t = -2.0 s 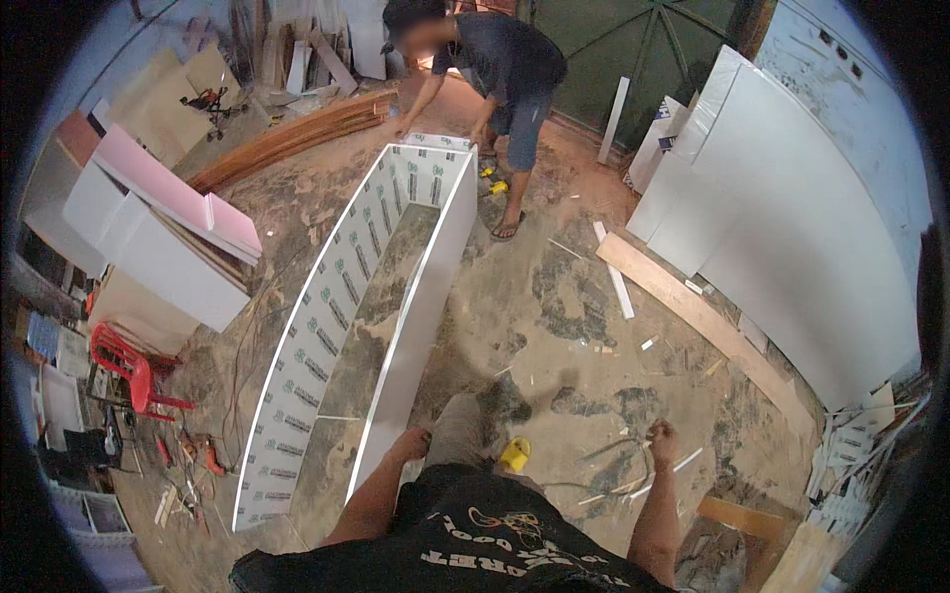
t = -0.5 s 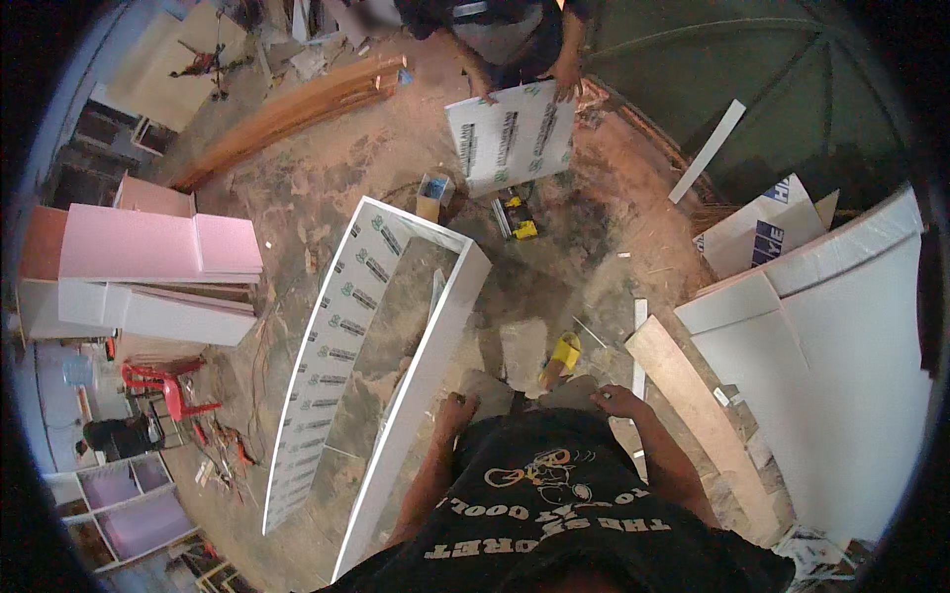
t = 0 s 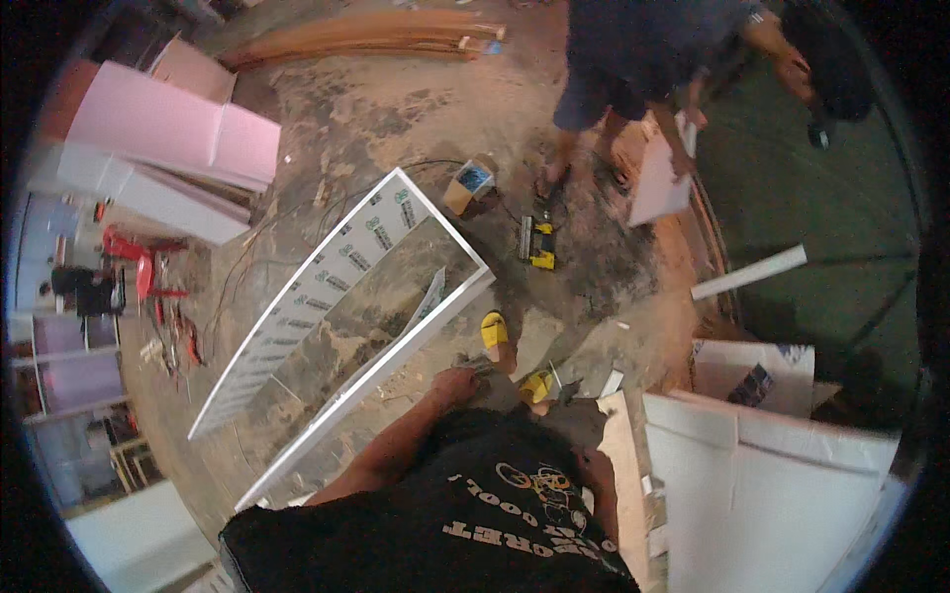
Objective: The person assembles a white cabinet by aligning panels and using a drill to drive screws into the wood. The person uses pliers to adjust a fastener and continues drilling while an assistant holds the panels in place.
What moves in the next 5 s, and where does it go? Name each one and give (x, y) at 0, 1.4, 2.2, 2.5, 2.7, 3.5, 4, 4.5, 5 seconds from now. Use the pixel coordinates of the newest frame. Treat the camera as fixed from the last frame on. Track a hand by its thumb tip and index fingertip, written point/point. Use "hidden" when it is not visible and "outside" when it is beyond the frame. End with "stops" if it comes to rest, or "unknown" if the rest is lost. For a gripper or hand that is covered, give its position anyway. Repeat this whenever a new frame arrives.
left hand: (479, 385)/(466, 384) (555, 397)/(552, 417) (481, 288)/(456, 263) (485, 283)/(464, 261) (482, 272)/(463, 252) (480, 266)/(459, 245) (471, 276)/(452, 251) stops
right hand: (572, 449)/(577, 454) (673, 344)/(673, 343) (591, 299)/(592, 296) (545, 307)/(547, 304) (527, 277)/(525, 272) (492, 272)/(484, 265) (495, 284)/(487, 274) stops

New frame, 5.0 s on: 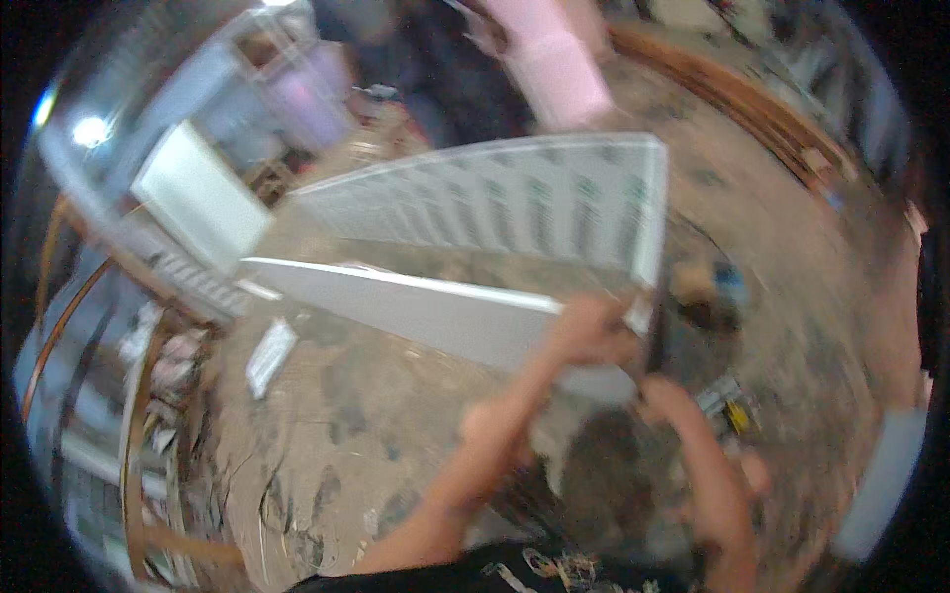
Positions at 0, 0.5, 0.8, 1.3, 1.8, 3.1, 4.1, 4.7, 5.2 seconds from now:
left hand: (624, 347)/(632, 300) (625, 348)/(634, 301) (611, 342)/(629, 293) (598, 343)/(621, 296) (585, 332)/(619, 289) (618, 333)/(643, 293) (614, 334)/(639, 291) (621, 340)/(638, 296) (621, 350)/(634, 298)
right hand: (634, 410)/(638, 400) (619, 433)/(620, 410) (619, 411)/(619, 395) (623, 413)/(620, 394) (659, 384)/(655, 373) (675, 386)/(681, 372) stops

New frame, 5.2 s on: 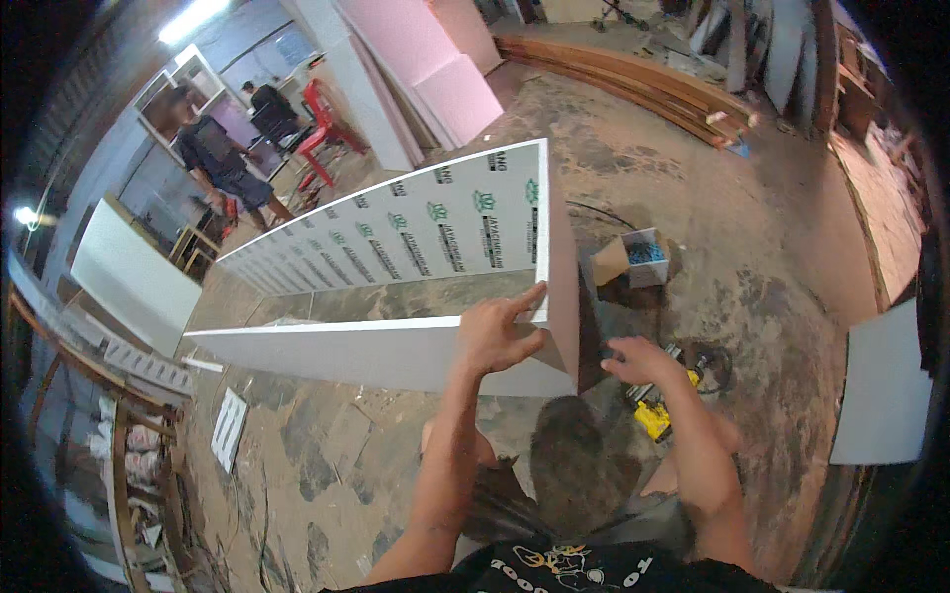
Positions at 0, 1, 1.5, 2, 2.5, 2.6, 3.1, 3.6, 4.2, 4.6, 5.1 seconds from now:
orange corded electric drill: (230, 209) (230, 209) (230, 209) (230, 209) (230, 209) (230, 209) (230, 209) (230, 209) (834, 151) (783, 167) (774, 221)
left hand: (540, 339)/(542, 287) (565, 342)/(546, 321) (576, 339)/(551, 323) (568, 341)/(538, 330) (567, 338)/(534, 325) (567, 338)/(536, 324) (568, 337)/(543, 324) (570, 337)/(546, 322) (570, 336)/(543, 318) (567, 335)/(540, 318) (586, 327)/(555, 289)
right hand: (604, 363)/(610, 344) (654, 293)/(646, 288) (673, 260)/(664, 260) (651, 194)/(641, 195) (727, 174)/(717, 172) (744, 167)/(737, 164) (823, 215)/(838, 188) (860, 206)/(867, 185) (816, 179)/(842, 152) (788, 197)/(808, 177) (786, 241)/(783, 231)

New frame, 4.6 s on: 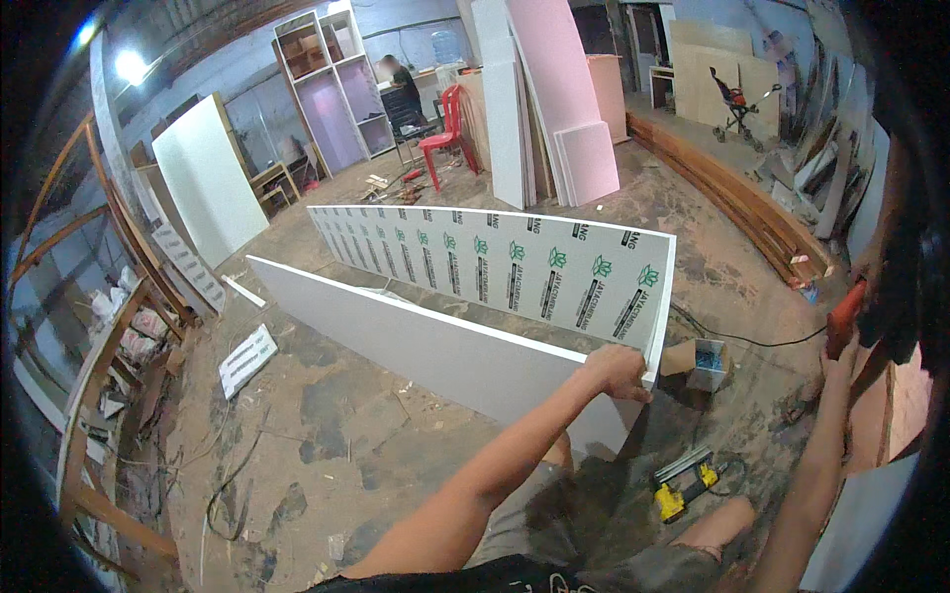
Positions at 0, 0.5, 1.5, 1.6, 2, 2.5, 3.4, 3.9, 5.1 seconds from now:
orange corded electric drill: (843, 319) (827, 356) (727, 497) (735, 496) (729, 500) (588, 525) (599, 493) (596, 487) (582, 493)
left hand: (644, 402)/(624, 382) (662, 400)/(646, 362) (710, 462)/(720, 467) (711, 464)/(721, 469) (666, 529)/(671, 524) (636, 431)/(637, 426) (649, 411)/(649, 404) (653, 344)/(628, 353) (653, 347)/(625, 361)
right hand: (835, 346)/(855, 333) (823, 381)/(822, 373) (732, 527)/(740, 510) (718, 531)/(723, 515) (709, 523)/(724, 502) (580, 552)/(637, 523) (587, 519)/(644, 486) (593, 507)/(645, 474) (587, 511)/(638, 483)

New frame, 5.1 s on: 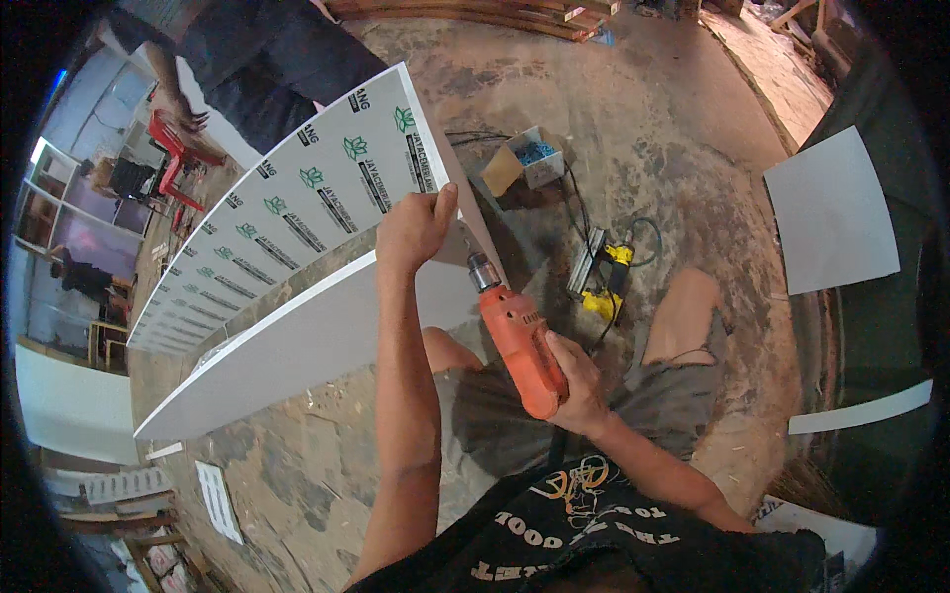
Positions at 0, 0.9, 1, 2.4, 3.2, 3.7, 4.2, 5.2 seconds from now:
orange corded electric drill: (521, 347) (538, 338) (538, 338) (523, 337) (547, 330) (540, 323) (533, 359) (522, 354)
left hand: (452, 186)/(438, 220) (454, 183)/(441, 213) (453, 183)/(440, 214) (453, 173)/(435, 203) (472, 171)/(463, 198) (483, 192)/(472, 214) (457, 184)/(429, 214) (420, 170)/(386, 185)
right hand: (530, 387)/(552, 332) (552, 374)/(562, 328) (552, 373)/(562, 327) (552, 366)/(526, 343) (553, 365)/(552, 332) (549, 361)/(551, 326) (549, 371)/(553, 349) (535, 384)/(522, 361)

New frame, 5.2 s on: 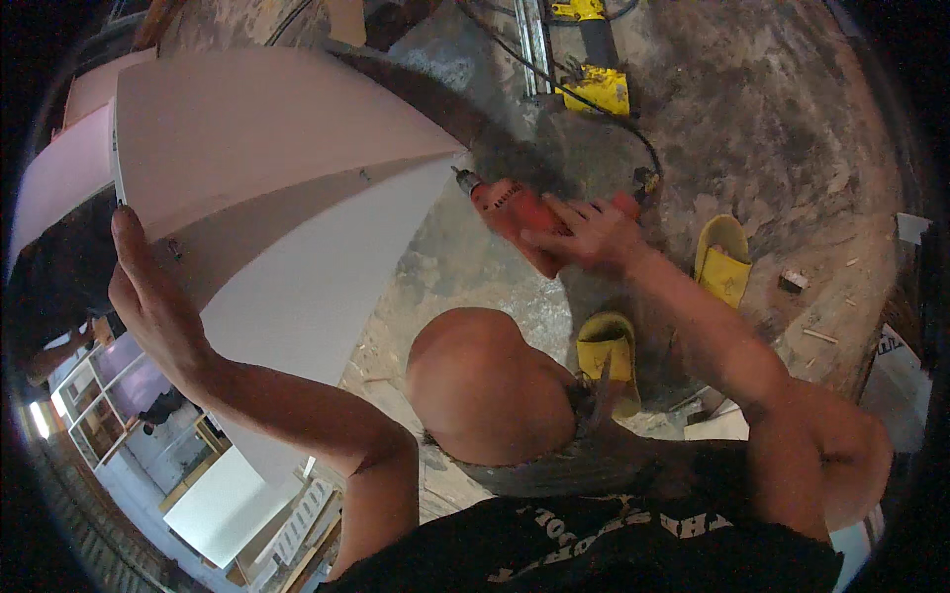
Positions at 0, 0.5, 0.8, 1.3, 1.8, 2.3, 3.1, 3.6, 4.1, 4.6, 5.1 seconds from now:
orange corded electric drill: (522, 219) (526, 211) (528, 209) (536, 202) (535, 202) (542, 203) (544, 208) (523, 232) stops
left hand: (123, 215)/(159, 222) (110, 210)/(136, 218) (108, 209)/(132, 212) (100, 205)/(131, 211) (105, 213)/(120, 226) (118, 211)/(127, 210) (113, 215)/(147, 220) (129, 195)/(165, 227) (136, 188)/(174, 227) (135, 188)/(171, 228) (126, 194)/(174, 220)
right hand: (563, 249)/(526, 230) (571, 233)/(533, 222) (571, 230)/(533, 221) (574, 228)/(536, 222) (571, 219)/(533, 220) (580, 218)/(543, 220) (594, 229)/(558, 228) (583, 257)/(553, 261) stops

